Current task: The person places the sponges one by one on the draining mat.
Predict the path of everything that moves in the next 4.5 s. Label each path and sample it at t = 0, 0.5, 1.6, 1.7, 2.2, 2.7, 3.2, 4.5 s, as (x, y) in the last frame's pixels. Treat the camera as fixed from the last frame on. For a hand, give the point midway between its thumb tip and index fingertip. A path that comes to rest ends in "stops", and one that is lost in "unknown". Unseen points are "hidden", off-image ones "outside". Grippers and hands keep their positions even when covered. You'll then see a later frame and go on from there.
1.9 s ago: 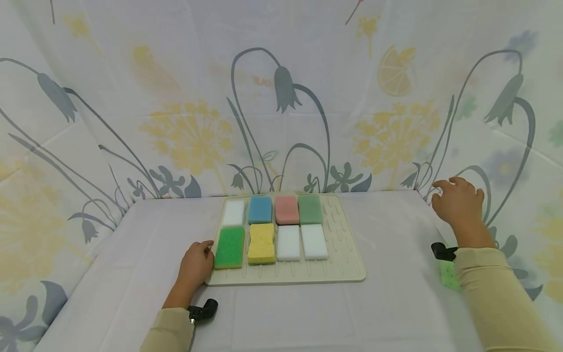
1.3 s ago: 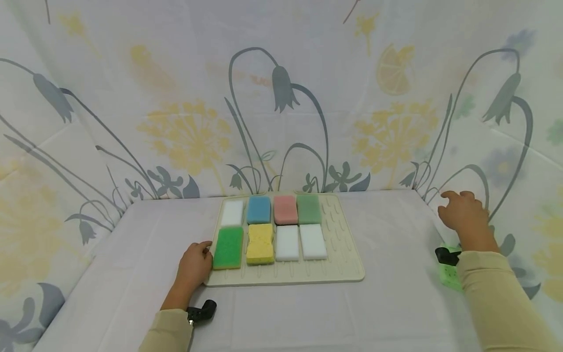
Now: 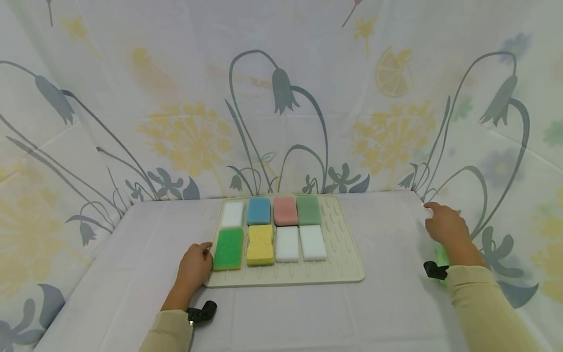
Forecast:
white sponge: (433, 213) (411, 205) (378, 203) (370, 200) (350, 200) (339, 203) (331, 205) (328, 211)
right hand: (428, 212) (407, 208) (371, 206) (369, 206) (355, 202) (346, 200) (338, 206) (331, 220)

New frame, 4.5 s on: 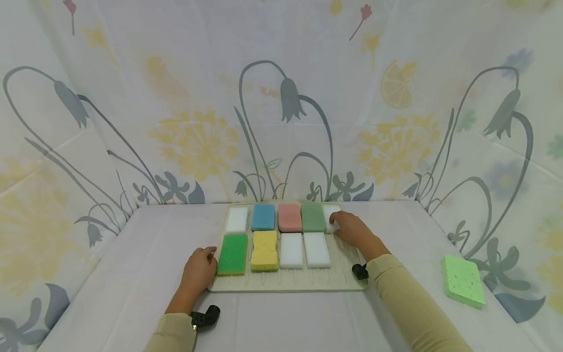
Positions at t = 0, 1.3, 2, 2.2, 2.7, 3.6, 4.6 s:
light green perforated sponge: (464, 281) (464, 281) (464, 281) (464, 281) (464, 281) (462, 275) (418, 259)
right hand: (335, 226) (358, 236) (392, 251) (404, 256) (427, 264) (443, 272) (403, 255)

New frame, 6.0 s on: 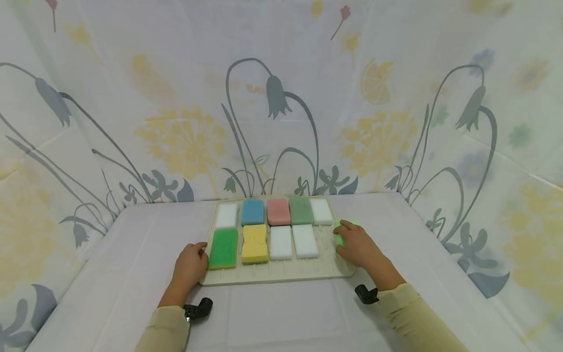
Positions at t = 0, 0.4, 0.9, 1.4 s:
light green perforated sponge: (348, 238) (338, 239) (329, 239) (329, 240)
right hand: (338, 237) (329, 238) (323, 239) (321, 239)

